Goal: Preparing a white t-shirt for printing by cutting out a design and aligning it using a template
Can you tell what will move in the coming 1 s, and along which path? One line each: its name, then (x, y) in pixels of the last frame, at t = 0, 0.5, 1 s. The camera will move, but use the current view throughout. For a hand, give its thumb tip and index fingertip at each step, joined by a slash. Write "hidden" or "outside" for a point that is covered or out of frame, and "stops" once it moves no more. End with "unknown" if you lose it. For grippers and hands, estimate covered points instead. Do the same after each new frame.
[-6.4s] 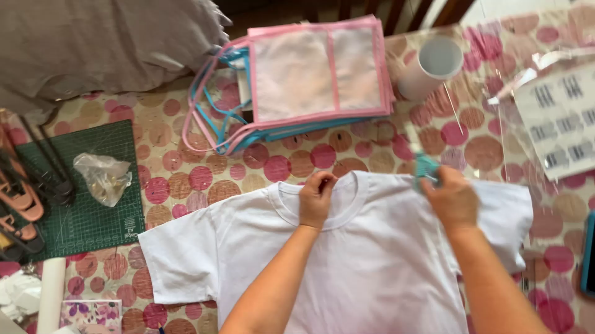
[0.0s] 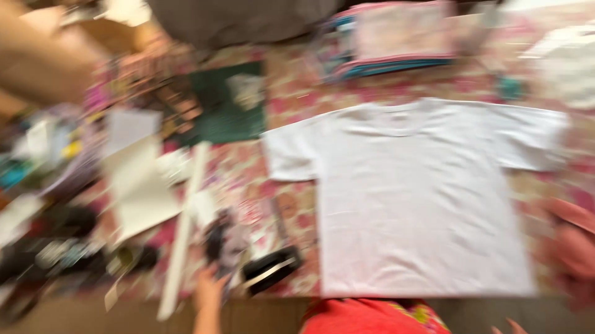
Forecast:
printed photo cutout: (223, 241) (254, 232) (307, 217)
right hand: (493, 322)/(511, 310) (585, 272)/outside (514, 124)/(517, 114)

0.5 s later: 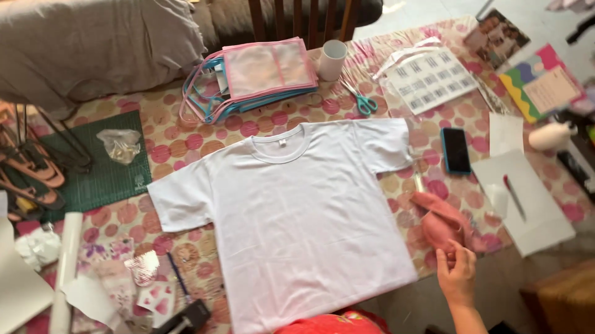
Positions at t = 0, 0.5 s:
printed photo cutout: (140, 300) (175, 277)
right hand: (439, 253)/(449, 241) (378, 135)/(379, 126)

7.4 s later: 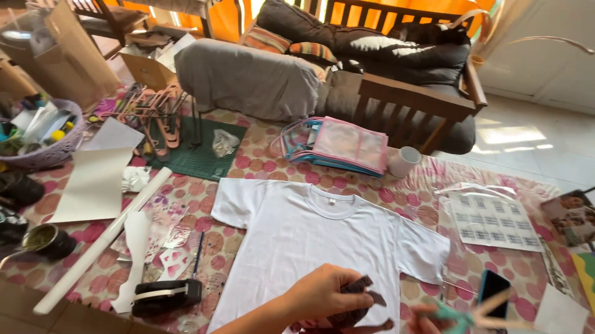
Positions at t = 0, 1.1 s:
teal-handled scissors: (465, 318) (395, 249)
printed photo cutout: (353, 308) (361, 254)
left hand: (369, 302)/(359, 303) (307, 283)/(336, 278)
right hand: (417, 313)/(421, 301) (352, 261)/(362, 248)

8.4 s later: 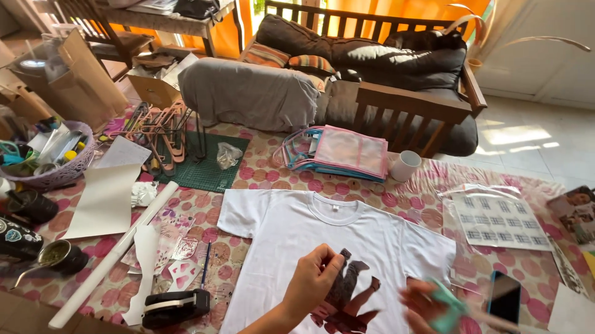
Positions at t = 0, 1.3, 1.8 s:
printed photo cutout: (348, 299) outside outside
left hand: (340, 256)/(333, 270) outside/(343, 327) outside

